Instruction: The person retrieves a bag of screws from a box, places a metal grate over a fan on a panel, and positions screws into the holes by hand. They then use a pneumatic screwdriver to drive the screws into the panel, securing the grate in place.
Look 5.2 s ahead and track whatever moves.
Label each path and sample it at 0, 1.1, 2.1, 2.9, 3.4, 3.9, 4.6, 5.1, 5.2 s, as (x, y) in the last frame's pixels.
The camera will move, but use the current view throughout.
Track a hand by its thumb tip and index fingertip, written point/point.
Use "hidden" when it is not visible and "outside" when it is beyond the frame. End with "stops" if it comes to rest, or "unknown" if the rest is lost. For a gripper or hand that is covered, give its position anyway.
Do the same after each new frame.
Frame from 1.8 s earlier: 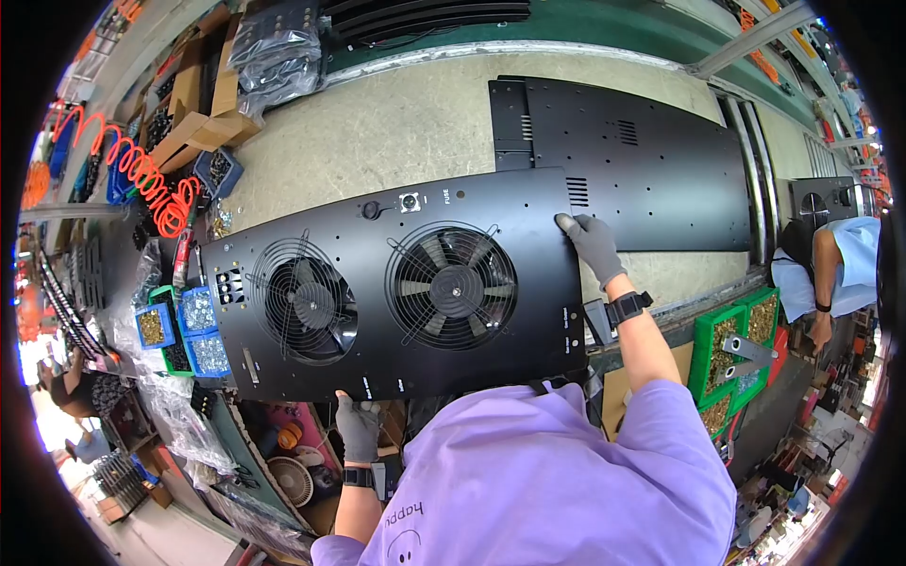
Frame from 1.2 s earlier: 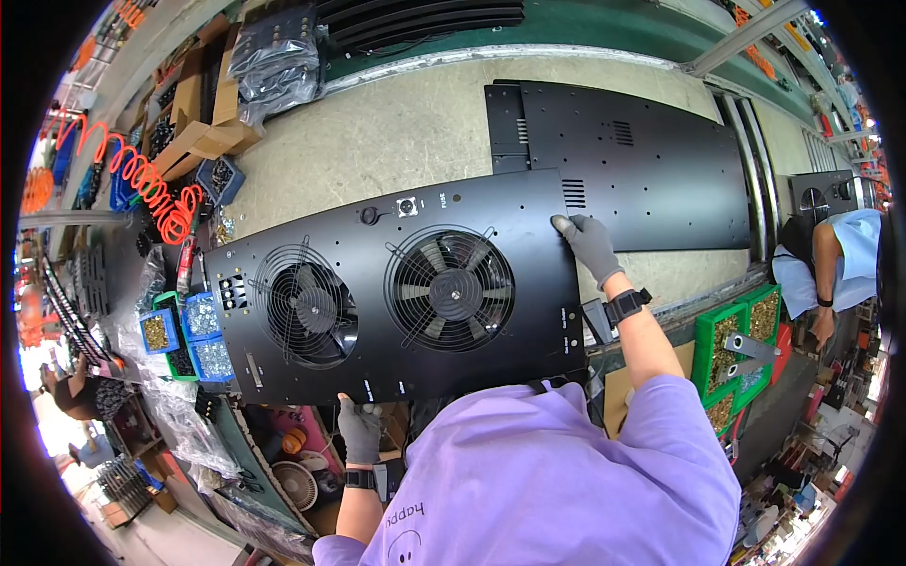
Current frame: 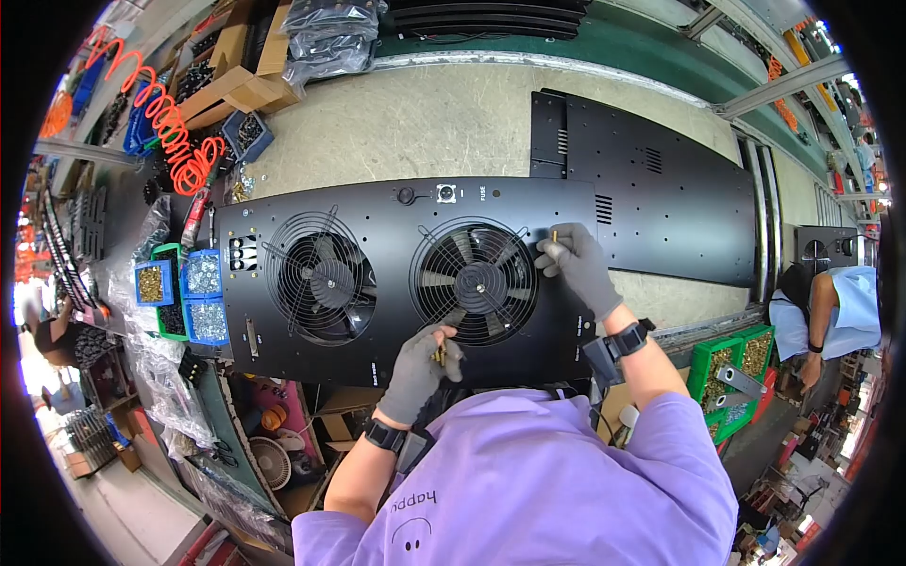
brass screw: (553, 236) (533, 234) stops
brass screw: hidden hidden hidden (441, 284) (425, 242) (422, 249) hidden hidden hidden
left hand: (437, 331)/(453, 332) (436, 343)/(430, 336) (437, 338)/(449, 322) (378, 382)/(388, 383) (341, 381)/(348, 395) (348, 388)/(354, 401) stops
right hand: (553, 245)/(546, 232) (532, 233)/(530, 228) (451, 351)/(450, 342) (442, 281)/(434, 275) (434, 246)/(428, 235) (429, 253)/(428, 246) (421, 235)/(423, 233) stops

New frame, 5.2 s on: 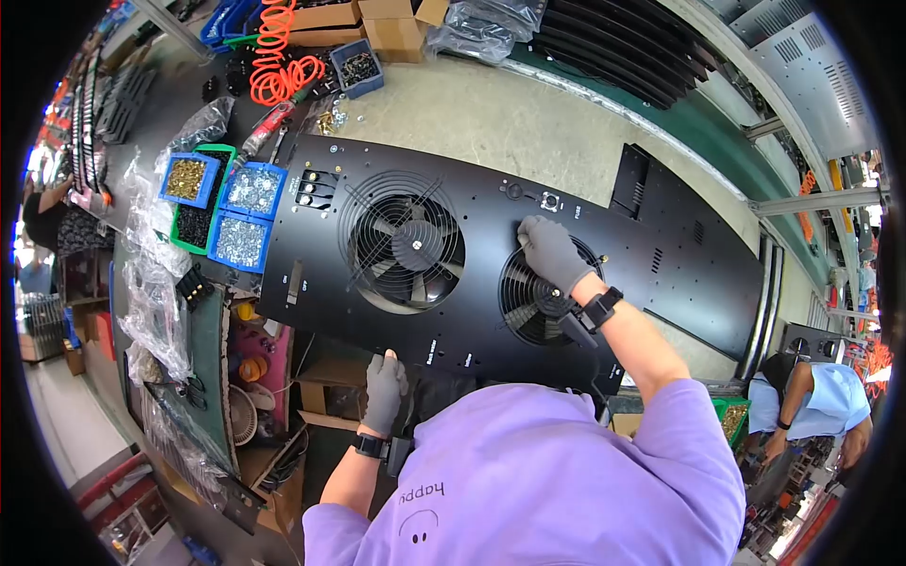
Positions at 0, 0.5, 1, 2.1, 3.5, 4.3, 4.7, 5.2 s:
black metal panel with two fan openings: (480, 269) (481, 258) (480, 258) (480, 258) (465, 256) (461, 248) (473, 248) (472, 252)
brass screw: hidden hidden (473, 322) (590, 340) (588, 346) hidden hidden hidden
left hand: (390, 350)/(393, 364) (387, 343)/(395, 357) (441, 291)/(484, 303) (462, 354)/(459, 368) (387, 328)/(383, 353) (382, 313)/(386, 336) stops
right hand: (526, 231)/(527, 230) (523, 225)/(527, 221) (477, 336)/(473, 315) (592, 343)/(594, 342) (589, 352)/(593, 349) (634, 280)/(626, 272) (613, 310)/(606, 293) (606, 326)/(601, 316)

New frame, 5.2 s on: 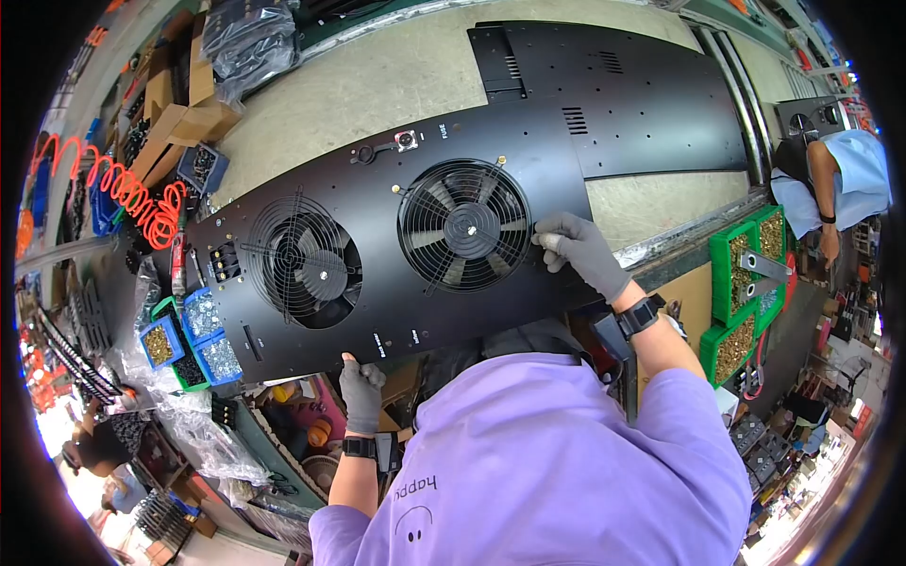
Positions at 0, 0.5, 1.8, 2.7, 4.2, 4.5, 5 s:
left hand: (342, 352)/(358, 366) (343, 354)/(360, 369) (333, 361)/(328, 346) (353, 376)/(353, 359) (350, 371)/(347, 352) (365, 390)/(368, 376) (359, 396)/(376, 382)
right hand: (548, 238)/(539, 228) (532, 256)/(530, 242) (396, 138)/(406, 132) (397, 202)/(398, 193) (443, 295)/(439, 287) (439, 304)/(434, 296) (438, 306)/(436, 295)

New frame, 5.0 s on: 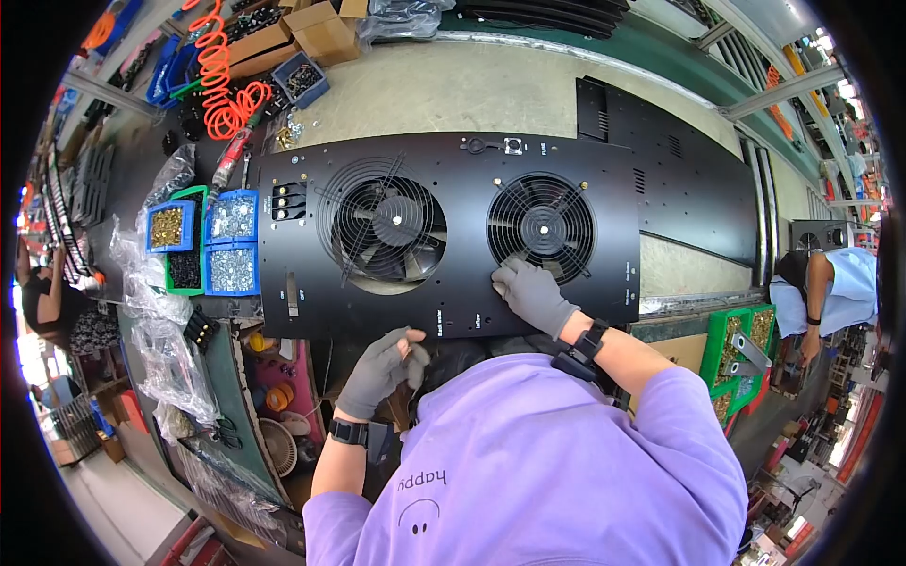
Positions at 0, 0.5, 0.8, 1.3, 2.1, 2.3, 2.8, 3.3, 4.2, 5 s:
left hand: (402, 344)/(421, 337) (487, 279)/(528, 293) (532, 283)/(560, 301) (516, 312)/(527, 307) (407, 316)/(417, 304) (361, 324)/(370, 326) (314, 325)/(334, 338) (311, 318)/(331, 330) (317, 315)/(338, 326) (319, 317)/(342, 329)
right hand: (498, 287)/(499, 276) (503, 317)/(504, 301) (542, 319)/(544, 309) (600, 281)/(600, 275) (518, 258)/(514, 238) (436, 227)/(434, 210) (443, 141)/(454, 134) (447, 136)/(459, 132) (454, 131)/(467, 128) (457, 132)/(467, 127)

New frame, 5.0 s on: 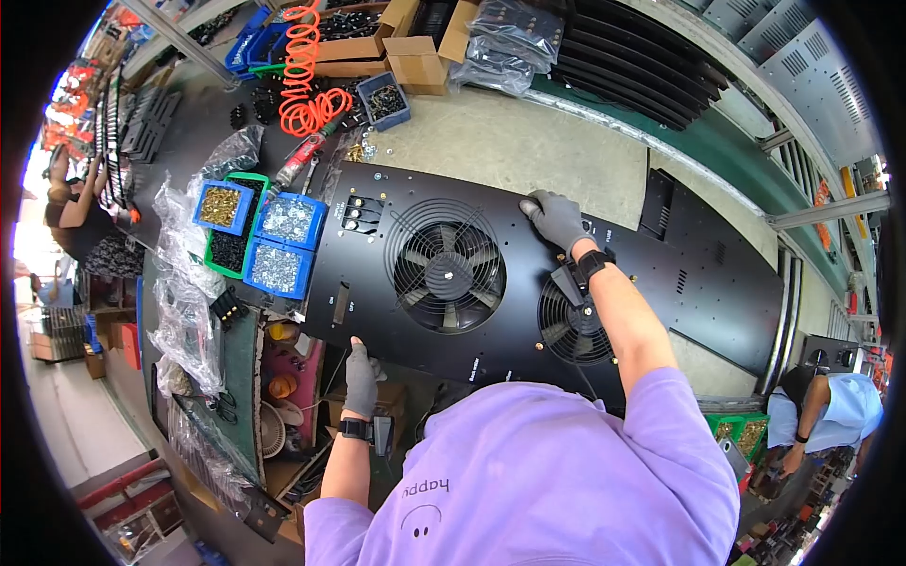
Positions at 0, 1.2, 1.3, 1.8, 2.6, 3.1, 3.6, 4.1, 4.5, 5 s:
round wire fan grate: (442, 253) (440, 256) (436, 261) (459, 329) (472, 303) stops
left hand: (351, 338)/(370, 355) (388, 267)/(378, 263) (388, 270)/(389, 270) (407, 315)/(415, 312) (416, 329)/(413, 317) (359, 348)/(374, 342) stops
right hand: (523, 204)/(534, 198) (483, 293)/(482, 263) (485, 293)/(484, 266) (528, 243)/(522, 236) (510, 243)/(511, 238) (506, 241)/(509, 238) (502, 240)/(502, 235) (505, 241)/(506, 238) (506, 241)/(507, 239) (507, 239)/(515, 235)

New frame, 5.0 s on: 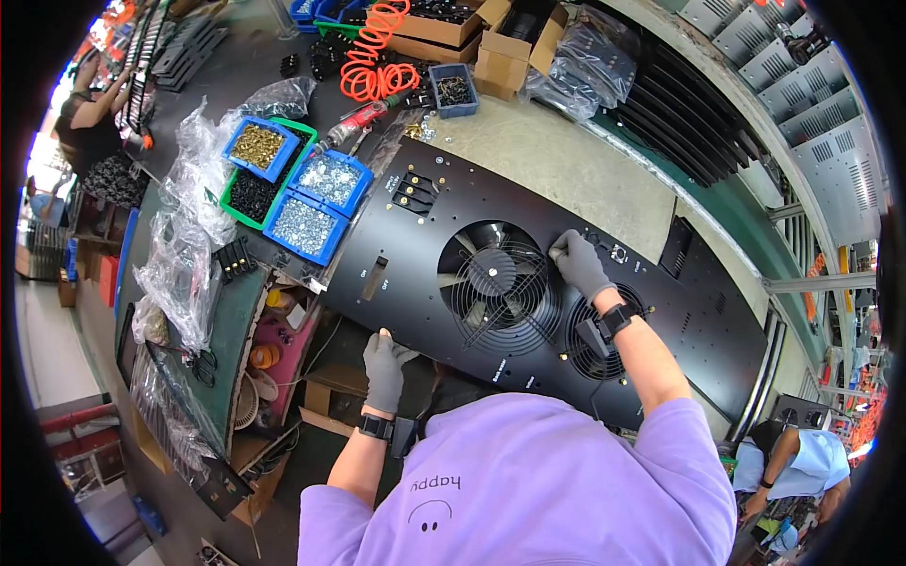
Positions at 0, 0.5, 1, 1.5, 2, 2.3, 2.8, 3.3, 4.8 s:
round wire fan grate: (508, 300) (508, 298) (507, 303) (504, 278) (507, 297) (497, 272) stops
left hand: (384, 328)/(399, 330) (384, 323)/(399, 325) (381, 329)/(395, 329) (357, 338)/(362, 332) (355, 349)/(361, 345) (357, 356)/(363, 351) (349, 351)/(356, 348) (320, 199)/(325, 198) (407, 138)/(411, 128)
right hand: (553, 250)/(560, 247) (553, 251)/(571, 250) (547, 253)/(562, 251) (461, 255)/(476, 248) (461, 253)/(476, 254) (467, 223)/(480, 223) (473, 197)/(484, 191) (440, 127)/(444, 125) (481, 209)/(483, 204)

